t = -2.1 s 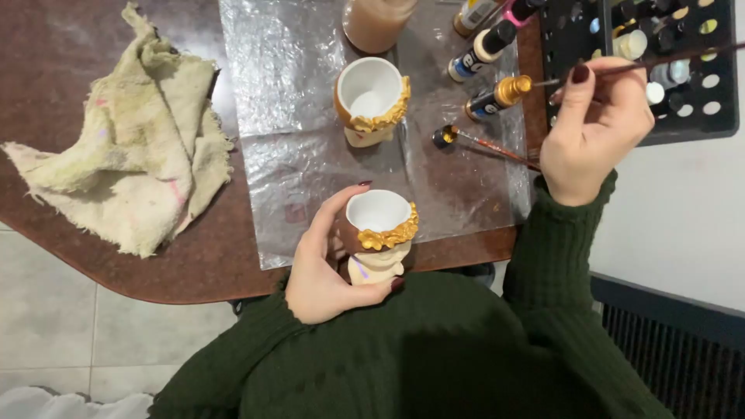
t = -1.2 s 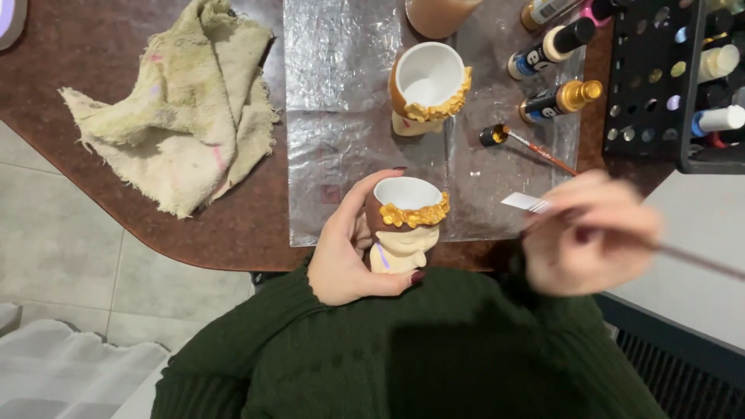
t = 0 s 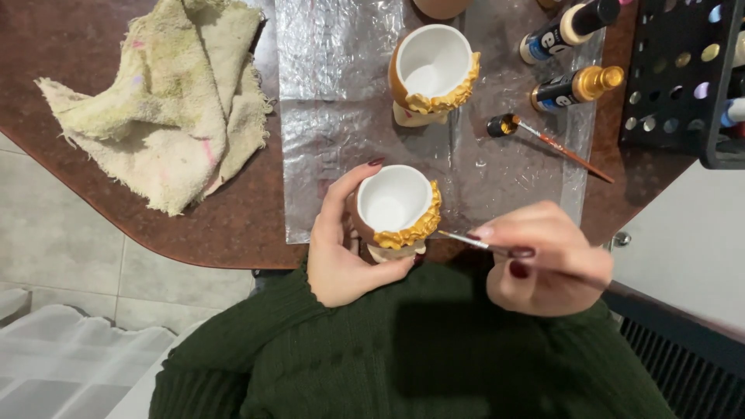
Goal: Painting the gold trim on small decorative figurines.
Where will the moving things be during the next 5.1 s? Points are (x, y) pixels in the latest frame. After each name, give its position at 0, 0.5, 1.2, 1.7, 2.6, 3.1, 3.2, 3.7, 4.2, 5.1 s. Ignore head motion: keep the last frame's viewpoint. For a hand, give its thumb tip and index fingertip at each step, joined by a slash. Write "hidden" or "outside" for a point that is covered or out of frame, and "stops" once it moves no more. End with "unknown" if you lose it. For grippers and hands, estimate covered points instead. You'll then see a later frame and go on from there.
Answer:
girl figurine pot with dark brown hair and gold crown: (396, 212) (384, 219) stops
long thin dark red paintbrush: (576, 274) (572, 299) (572, 299) (572, 293) (574, 289) (568, 308) stops
left hand: (412, 259)/(374, 167) (415, 254)/(354, 184) stops
right hand: (516, 259)/(548, 242) (483, 265)/(516, 256) (478, 267)/(493, 263) (478, 271)/(502, 260) (483, 271)/(503, 263) (479, 279)/(488, 269) (483, 270)/(486, 262) (479, 273)/(484, 263) (479, 265)/(489, 261) (478, 267)/(488, 261)

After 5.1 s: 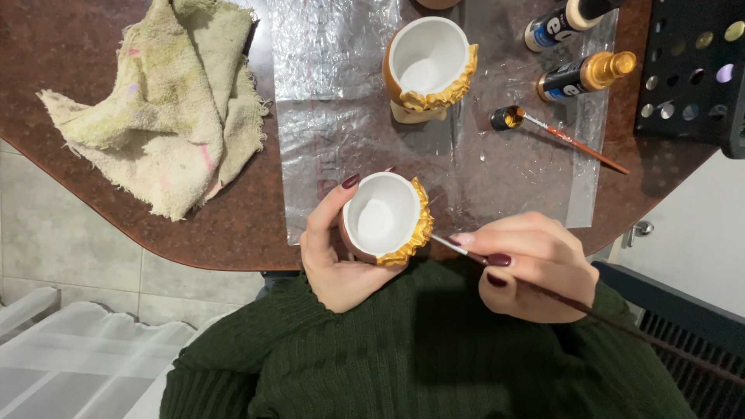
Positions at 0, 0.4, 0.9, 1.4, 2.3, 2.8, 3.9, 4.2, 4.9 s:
girl figurine pot with dark brown hair and gold crown: (385, 220) (382, 213) (382, 239) (413, 238) (413, 233) (404, 249) stops
long thin dark red paintbrush: (579, 307) (605, 283) (613, 270) outside outside (611, 272) (586, 319) (591, 314) (598, 302)
left hand: (414, 255)/(351, 183) (408, 254)/(350, 173) (374, 309)/(392, 173) (414, 299)/(410, 179) (418, 287)/(403, 174) (420, 265)/(379, 216) (418, 255)/(378, 224) stops
right hand: (480, 267)/(490, 260) (532, 255)/(538, 235) (571, 258)/(595, 235) outside outside (572, 290)/(560, 251) (505, 287)/(522, 272) (508, 274)/(522, 274) (536, 297)/(537, 263)

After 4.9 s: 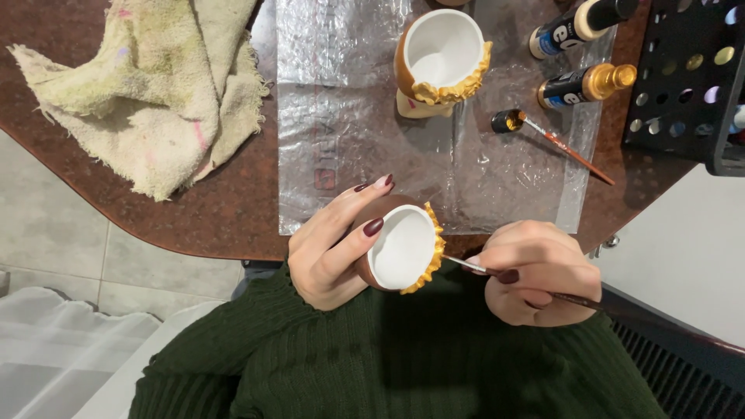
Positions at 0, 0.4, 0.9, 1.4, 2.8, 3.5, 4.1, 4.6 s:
girl figurine pot with dark brown hair and gold crown: (398, 246) (400, 245) (400, 246) (399, 244) (396, 223) (395, 239) (401, 226) (400, 219)
long thin dark red paintbrush: (588, 303) (589, 296) (590, 297) (589, 299) outside (737, 59) (594, 319) (612, 260)
left hand: (415, 254)/(376, 218) (413, 255)/(379, 219) (413, 259)/(380, 218) (413, 258)/(379, 217) (401, 278)/(386, 168) (390, 308)/(408, 178) (407, 285)/(387, 169) (406, 271)/(381, 171)
right hand: (531, 296)/(528, 264) (529, 284)/(532, 257) (516, 288)/(531, 260) (513, 270)/(527, 252) outside (699, 52)/(679, 58) (537, 308)/(547, 272) (553, 266)/(534, 237)

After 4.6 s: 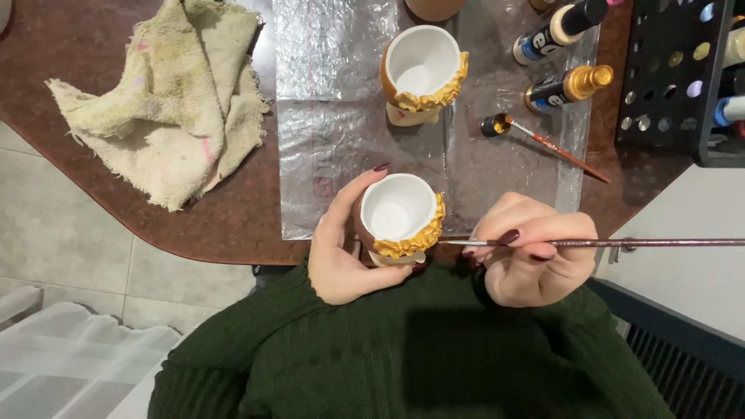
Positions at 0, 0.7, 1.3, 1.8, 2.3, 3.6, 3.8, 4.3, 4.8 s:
long thin dark red paintbrush: (594, 243) (592, 238) (594, 246) (592, 255) (590, 272) (581, 290) (581, 293) (575, 299) (571, 305)
right hand: (537, 252)/(521, 227) (524, 252)/(516, 226) (530, 255)/(523, 228) (523, 262)/(522, 233) (525, 271)/(525, 239) (510, 284)/(513, 257) (495, 276)/(502, 258) (480, 266)/(502, 268) (480, 276)/(493, 271)

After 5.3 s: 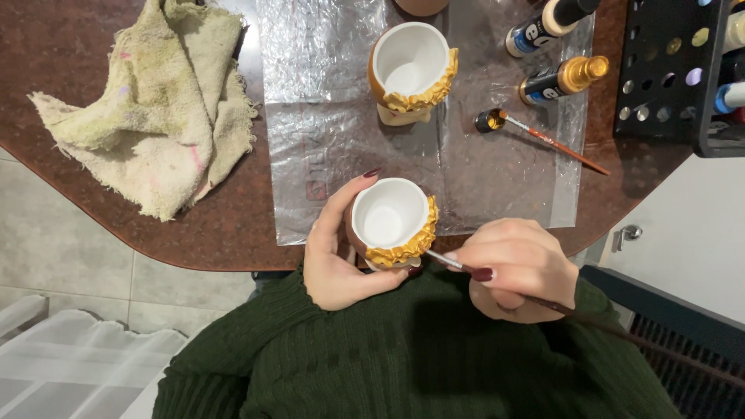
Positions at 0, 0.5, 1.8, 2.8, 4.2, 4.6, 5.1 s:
girl figurine pot with dark brown hair and gold crown: (391, 223) (380, 224) (376, 223) (388, 222) (396, 248) (395, 246) (401, 227)
long thin dark red paintbrush: (567, 311) (560, 321) (549, 315) (548, 324) outside outside (611, 255)
left hand: (405, 273)/(372, 177) (408, 252)/(349, 188) (407, 256)/(346, 184) (403, 276)/(373, 164) (374, 299)/(418, 190) (373, 299)/(418, 189) (391, 281)/(412, 179)
right hand: (467, 271)/(483, 269) (503, 308)/(489, 271) (478, 286)/(483, 269) (472, 294)/(467, 265) (713, 13)/(686, 29) (737, 36)/(714, 31) (530, 219)/(542, 212)

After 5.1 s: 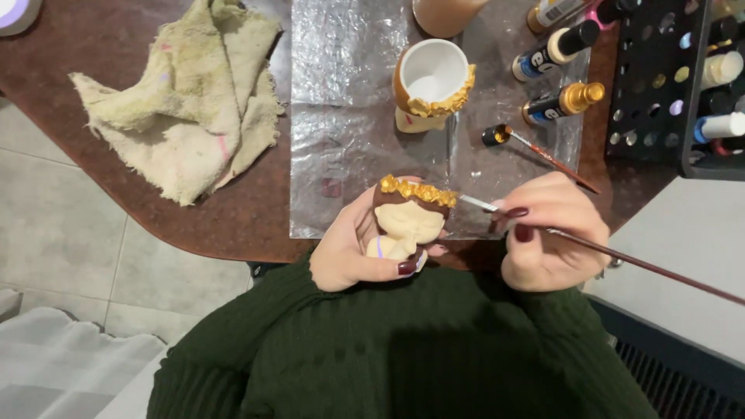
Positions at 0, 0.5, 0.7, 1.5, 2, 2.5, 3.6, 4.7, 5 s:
girl figurine pot with dark brown hair and gold crown: (409, 221) (425, 230) (413, 213) (406, 211) stops
long thin dark red paintbrush: (594, 246) (630, 231) (618, 258) (538, 258) (523, 264) (520, 265) (528, 265) stops
left hand: (399, 267)/(419, 181) (417, 281)/(431, 200) (417, 260)/(409, 185) (417, 254)/(404, 181) stops
right hand: (526, 216)/(536, 209) (580, 225)/(599, 211) (546, 222)/(580, 214) (472, 217)/(502, 217) (458, 222)/(484, 219) (459, 221)/(485, 218) (465, 222)/(490, 221) stops

